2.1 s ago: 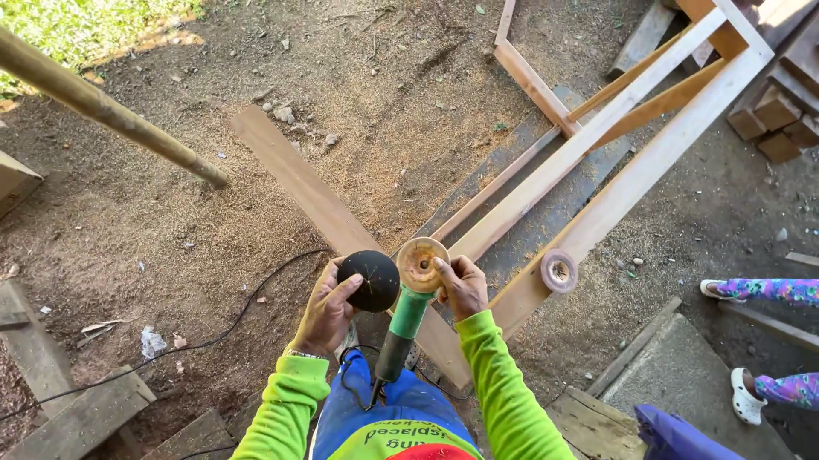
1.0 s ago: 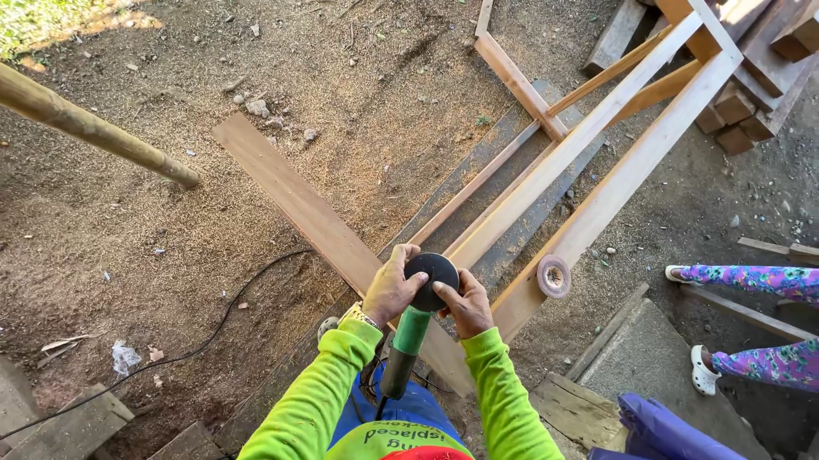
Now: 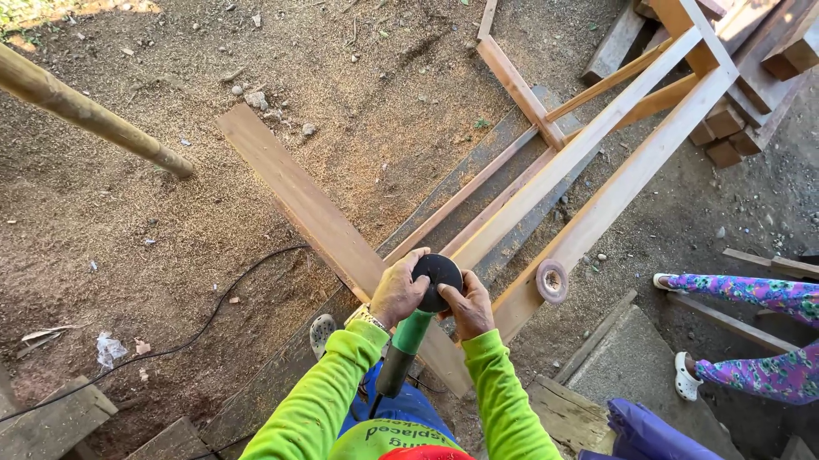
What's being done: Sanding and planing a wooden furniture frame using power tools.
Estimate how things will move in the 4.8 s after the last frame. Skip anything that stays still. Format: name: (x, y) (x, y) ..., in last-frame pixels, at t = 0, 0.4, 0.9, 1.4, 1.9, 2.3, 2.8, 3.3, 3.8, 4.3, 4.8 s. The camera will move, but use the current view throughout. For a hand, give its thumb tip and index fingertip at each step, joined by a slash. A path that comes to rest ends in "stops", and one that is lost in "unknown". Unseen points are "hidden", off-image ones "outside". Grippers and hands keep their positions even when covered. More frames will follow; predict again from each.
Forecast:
black sanding disc: (436, 282) (440, 281) (440, 279) (442, 278) (451, 280) (456, 281) stops
left hand: (425, 277)/(426, 247) (430, 284)/(431, 244) (429, 277)/(427, 243) (431, 277)/(429, 244) (438, 278)/(446, 240) (443, 278)/(456, 242) (446, 279)/(456, 242) (450, 277)/(463, 248) (453, 278)/(461, 256) (453, 278)/(457, 250) (451, 278)/(450, 256)
right hand: (442, 284)/(444, 276) (445, 285)/(449, 278) (446, 282)/(452, 279) (450, 281)/(456, 281) (452, 285)/(460, 281) (459, 283)/(463, 278) (461, 281)/(468, 278) (460, 284)/(467, 281) (459, 287)/(462, 280) (462, 285)/(466, 278) (462, 284)/(474, 278)

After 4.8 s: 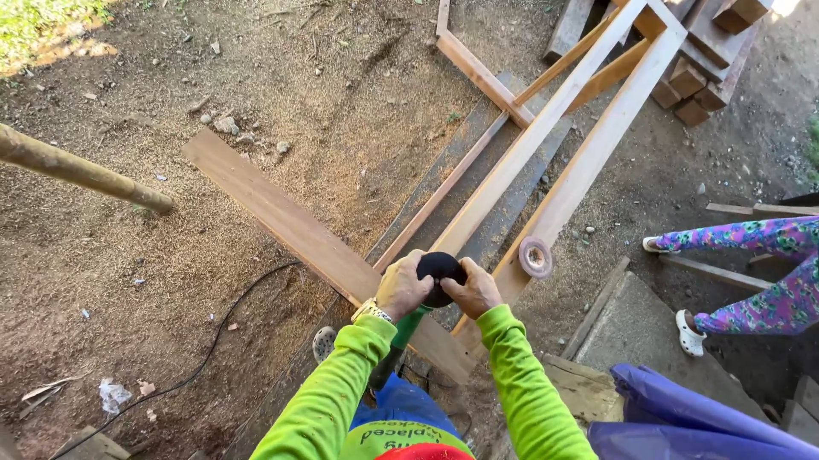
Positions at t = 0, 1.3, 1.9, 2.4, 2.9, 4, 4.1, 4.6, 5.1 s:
left hand: (431, 277)/(428, 255) (423, 278)/(425, 254) (423, 274)/(422, 244) (429, 267)/(431, 245) (433, 268)/(438, 245) (433, 268)/(433, 236) (429, 273)/(421, 242) (423, 278)/(429, 252) (419, 277)/(428, 251)

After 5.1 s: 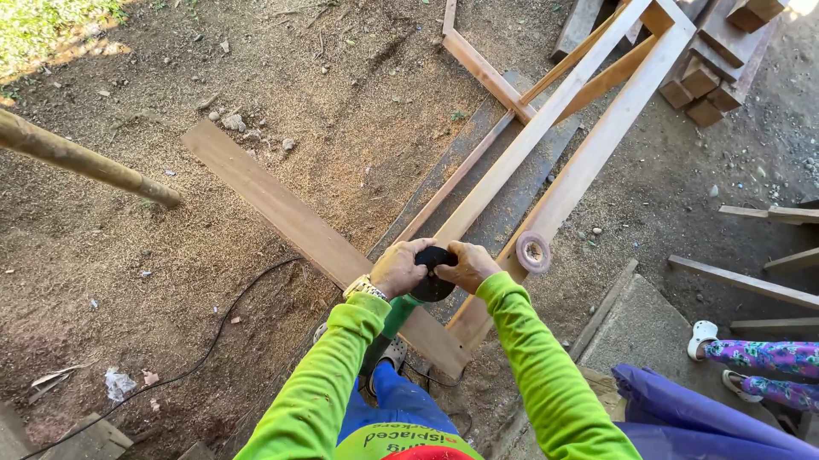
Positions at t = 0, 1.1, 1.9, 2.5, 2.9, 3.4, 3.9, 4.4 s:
small metal lock nut: hidden hidden hidden hidden (461, 265) (453, 267) (445, 270) (436, 272)
left hand: (425, 266)/(434, 240) (431, 267)/(434, 238) (427, 275)/(425, 244) (428, 269)/(423, 237) (422, 266)/(419, 233) (417, 302)/(411, 253) (422, 306)/(413, 259) (424, 304)/(413, 260)
right hand: (438, 270)/(449, 261) (440, 266)/(450, 252) (438, 276)/(447, 276) (457, 279)/(459, 277) (469, 268)/(465, 261) (437, 267)/(431, 259) (438, 278)/(434, 266) (440, 277)/(438, 245)

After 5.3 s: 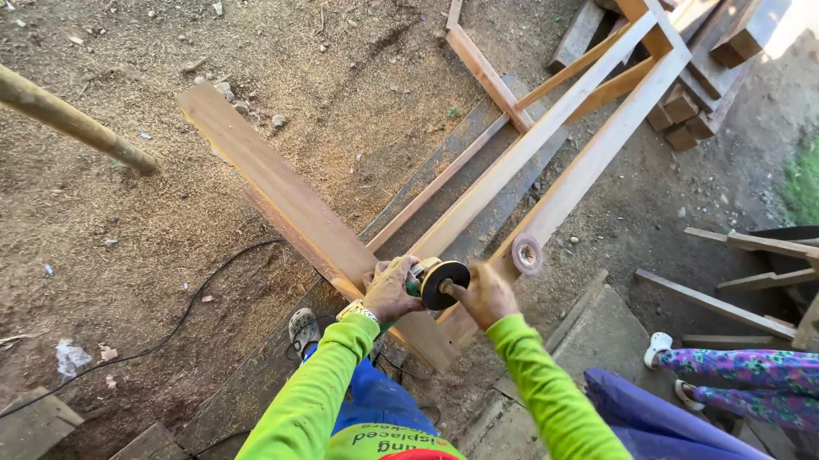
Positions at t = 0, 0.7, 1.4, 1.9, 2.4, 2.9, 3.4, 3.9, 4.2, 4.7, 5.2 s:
green angle grinder: (398, 307) (410, 300) (415, 297) (400, 310) (377, 380) (329, 406) (238, 459) outside outside outside outside
black sanding disc: (444, 285) (441, 294) (447, 299) (438, 305) (409, 341) (360, 377) (269, 413) outside outside outside outside
small metal lock nut: (447, 286) (448, 294) (449, 302) (443, 307) (416, 342) (364, 375) (268, 412) (155, 455) outside outside outside
left hand: (431, 311)/(419, 264) (431, 310)/(421, 265) (431, 311)/(426, 268) (431, 326)/(418, 284) (407, 367)/(383, 325) (362, 400)/(317, 371) (270, 454)/(211, 436) outside outside outside outside
right hand: (450, 289)/(467, 273) (448, 296)/(445, 267) (451, 299)/(461, 280) (445, 310)/(444, 274) (415, 339)/(407, 307) (364, 369)/(353, 329) (281, 397)/(254, 380) (156, 450)/(141, 431) outside/(150, 440) outside/(146, 444) outside/(141, 455)

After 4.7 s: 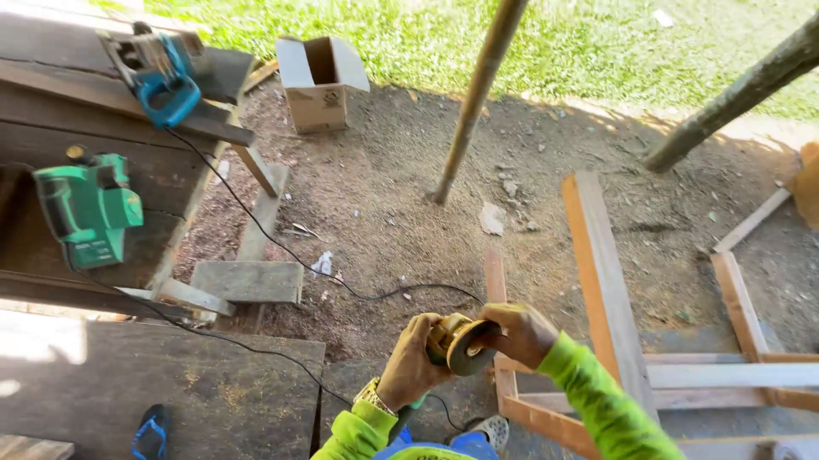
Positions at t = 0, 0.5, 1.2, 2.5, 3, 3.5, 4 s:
green angle grinder: (433, 360) (421, 368) (425, 364) (467, 345) (448, 389) (514, 403) (542, 402)
black sanding disc: (472, 346) (467, 354) (463, 357) (497, 336) (478, 358) (570, 391) (602, 404)
left hand: (459, 370)/(444, 321) (456, 378)/(443, 324) (451, 386)/(435, 332) (480, 354)/(466, 310) (472, 395)/(458, 332) (540, 412)/(539, 356) (565, 417)/(566, 351)
right hand: (478, 341)/(478, 325) (468, 353)/(472, 328) (464, 371)/(465, 360) (532, 291)/(507, 315) (507, 301)/(507, 313) (593, 343)/(591, 359) (638, 348)/(628, 364)

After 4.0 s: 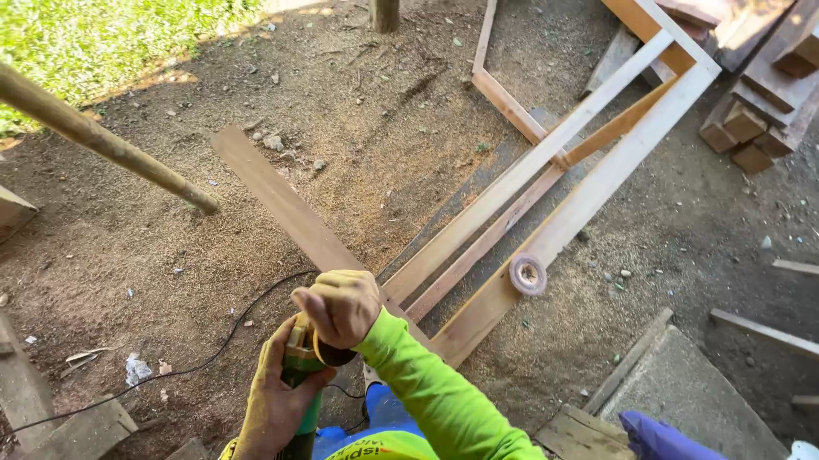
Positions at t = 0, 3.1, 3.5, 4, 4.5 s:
green angle grinder: (302, 383) hidden outside outside (387, 437)
black sanding disc: (333, 348) hidden outside (365, 426) (390, 337)
small metal lock nut: hidden hidden outside (365, 426) hidden
right hand: (296, 298)/(312, 309) outside outside outside (419, 387)/(392, 372)

